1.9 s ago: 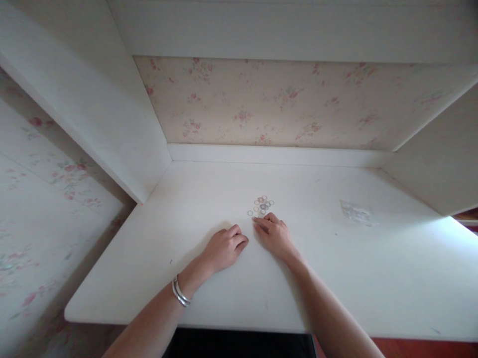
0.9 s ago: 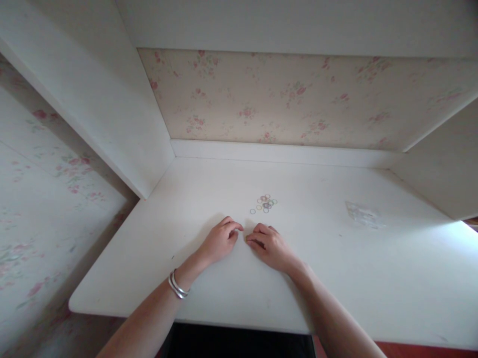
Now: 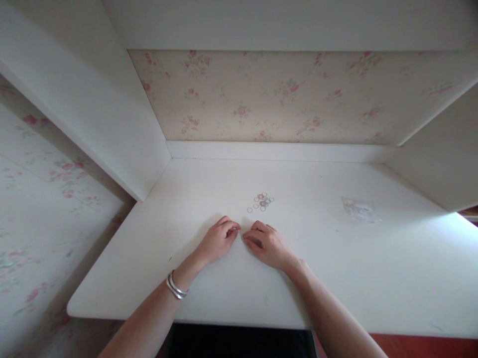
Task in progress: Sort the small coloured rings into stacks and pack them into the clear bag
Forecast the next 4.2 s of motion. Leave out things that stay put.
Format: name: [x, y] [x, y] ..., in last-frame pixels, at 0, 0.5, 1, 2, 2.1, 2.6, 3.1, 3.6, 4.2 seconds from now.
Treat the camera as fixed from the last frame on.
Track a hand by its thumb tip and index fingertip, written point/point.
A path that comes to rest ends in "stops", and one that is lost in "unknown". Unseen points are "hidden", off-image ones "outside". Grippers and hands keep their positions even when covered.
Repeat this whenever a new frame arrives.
small yellow ring: [255, 206] [255, 206] [258, 205] [247, 236] [246, 237] hidden hidden hidden hidden
small blue ring: [263, 208] [263, 208] [263, 208] [263, 208] [263, 208] [263, 210] [260, 219] [245, 232] [247, 234]
left hand: [236, 230]/[241, 231] [253, 212]/[256, 211] [259, 209]/[260, 211] [246, 239]/[248, 239] [246, 241]/[248, 238] [245, 238]/[245, 239] [239, 236]/[239, 238] [239, 236]/[240, 236] [242, 220]/[244, 221]
right hand: [249, 240]/[245, 240] [277, 209]/[272, 211] [280, 205]/[275, 208] [275, 207]/[270, 209] [275, 207]/[271, 209] [267, 217]/[263, 212] [262, 222]/[259, 223] [251, 234]/[248, 236] [258, 225]/[254, 226]

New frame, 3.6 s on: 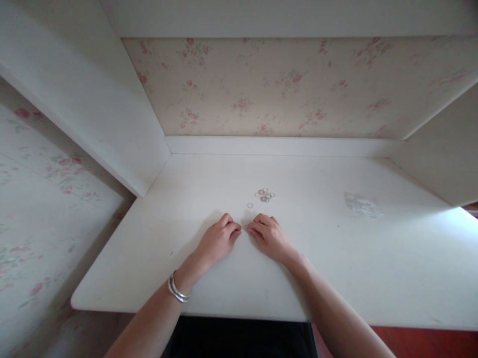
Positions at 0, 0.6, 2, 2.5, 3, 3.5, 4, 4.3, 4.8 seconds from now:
small blue ring: [250, 205] [250, 205] [249, 228] hidden hidden hidden hidden hidden hidden
small blue ring: [264, 199] [264, 199] [264, 199] [262, 199] [262, 205] [245, 228] stops
left hand: [239, 231]/[241, 232] [242, 215]/[244, 217] [247, 229]/[248, 231] [248, 229]/[246, 233] [245, 228]/[247, 231] [232, 217]/[234, 219] [232, 218]/[234, 219] [244, 217]/[246, 219] [266, 203]/[267, 204]
right hand: [252, 229]/[248, 231] [259, 220]/[254, 222] [270, 209]/[268, 202] [264, 207]/[261, 202] [265, 207]/[261, 209] [249, 230]/[246, 232] [250, 229]/[246, 231] [269, 209]/[265, 211] [285, 199]/[281, 199]

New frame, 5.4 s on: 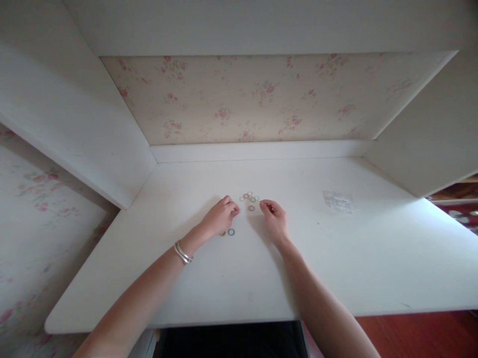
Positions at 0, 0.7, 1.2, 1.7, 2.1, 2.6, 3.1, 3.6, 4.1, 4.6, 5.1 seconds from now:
small blue ring: [238, 211] [231, 233] [231, 235] hidden hidden hidden hidden hidden hidden hidden hidden
small purple ring: [252, 208] [252, 208] [252, 208] [252, 208] [251, 209] [251, 210] [249, 210] [231, 232] [230, 233] [230, 233] hidden
left hand: [237, 212]/[240, 214] [230, 232]/[231, 235] [232, 237]/[232, 237] [232, 235]/[232, 236] [221, 224]/[223, 224] [216, 219]/[217, 220] [216, 219]/[218, 221] [216, 219]/[217, 221] [216, 219]/[217, 221] [229, 217]/[230, 220] [253, 212]/[253, 214]
right hand: [262, 203]/[260, 203] [260, 204]/[258, 204] [259, 204]/[257, 205] [259, 205]/[257, 206] [255, 214]/[252, 209] [254, 212]/[252, 211] [251, 214]/[249, 213] [238, 233]/[231, 233] [241, 234]/[230, 235] [256, 213]/[252, 211] [270, 202]/[267, 200]

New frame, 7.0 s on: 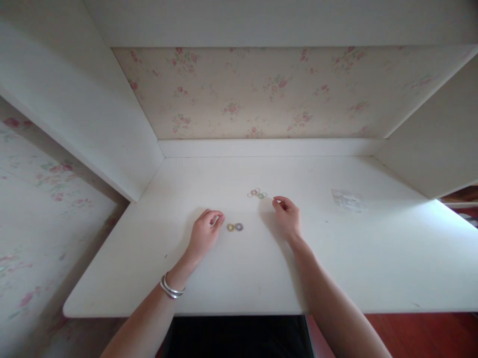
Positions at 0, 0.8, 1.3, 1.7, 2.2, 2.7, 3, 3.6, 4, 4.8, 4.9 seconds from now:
small green ring: [261, 196] [264, 200] [266, 201] [252, 222] [247, 226] [248, 226] [248, 226] [248, 226] hidden hidden hidden
small green ring: hidden hidden [263, 202] [263, 202] [263, 202] [263, 202] [263, 201] [250, 218] [248, 225] hidden hidden
left hand: [223, 217]/[224, 218] [224, 219]/[226, 220] [224, 219]/[226, 220] [224, 218]/[226, 220] [226, 219]/[227, 220] [258, 211]/[259, 210] [266, 203]/[266, 204] [253, 217]/[252, 219] [251, 224]/[250, 227] stops
right hand: [274, 201]/[272, 199] [264, 203]/[261, 204] [267, 200]/[264, 201] [254, 223]/[250, 223] [252, 226]/[247, 229] [280, 203]/[276, 205] [280, 203]/[275, 204] [279, 203]/[274, 204] [278, 203]/[273, 204] [264, 207]/[265, 197] [264, 206]/[265, 198]

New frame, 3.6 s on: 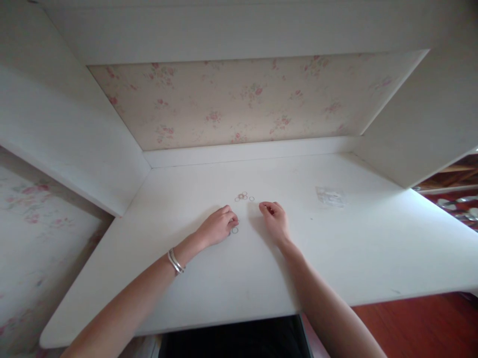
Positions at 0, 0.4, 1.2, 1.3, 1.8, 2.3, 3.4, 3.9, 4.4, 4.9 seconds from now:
small green ring: [252, 199] [252, 199] [250, 199] [251, 200] [251, 210] [236, 231] stops
small pink ring: [238, 199] [238, 199] [238, 199] [238, 199] [238, 199] [238, 199] [236, 199] [237, 204] [244, 229] [244, 230]
left hand: [238, 221]/[238, 223] [236, 229]/[236, 232] [238, 230]/[236, 235] [238, 231]/[236, 235] [236, 232]/[235, 232] [205, 225]/[208, 224] [201, 224]/[204, 223] [201, 224]/[205, 223] [202, 225]/[205, 223] [206, 224]/[208, 223]
right hand: [262, 205]/[259, 207] [261, 205]/[258, 207] [249, 210]/[251, 200] [250, 210]/[251, 201] [253, 212]/[250, 214] [239, 231]/[235, 234] [236, 201]/[235, 202] [235, 207]/[237, 209] [242, 231]/[243, 233] [259, 216]/[257, 217]

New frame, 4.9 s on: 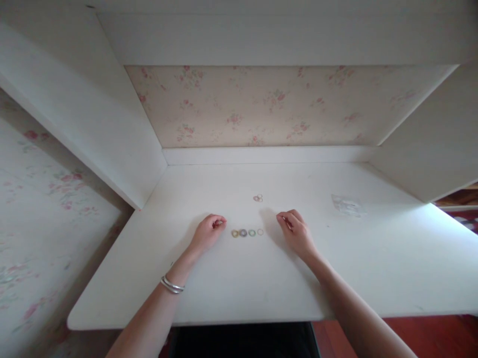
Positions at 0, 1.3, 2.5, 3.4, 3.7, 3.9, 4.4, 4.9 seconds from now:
small pink ring: [255, 198] [259, 201] [263, 234] stops
small pink ring: hidden hidden [258, 201] [258, 201] [258, 199] [258, 201] [258, 208] [263, 210]
left hand: [225, 223]/[227, 222] [259, 204]/[261, 206] [267, 235]/[266, 237] [234, 221]/[235, 223] stops
right hand: [281, 219]/[277, 220] [289, 215]/[283, 217] [286, 217]/[281, 218] [263, 209]/[259, 206] [258, 199]/[257, 204] [260, 202]/[258, 206] [260, 209]/[259, 211] [264, 212]/[261, 214]

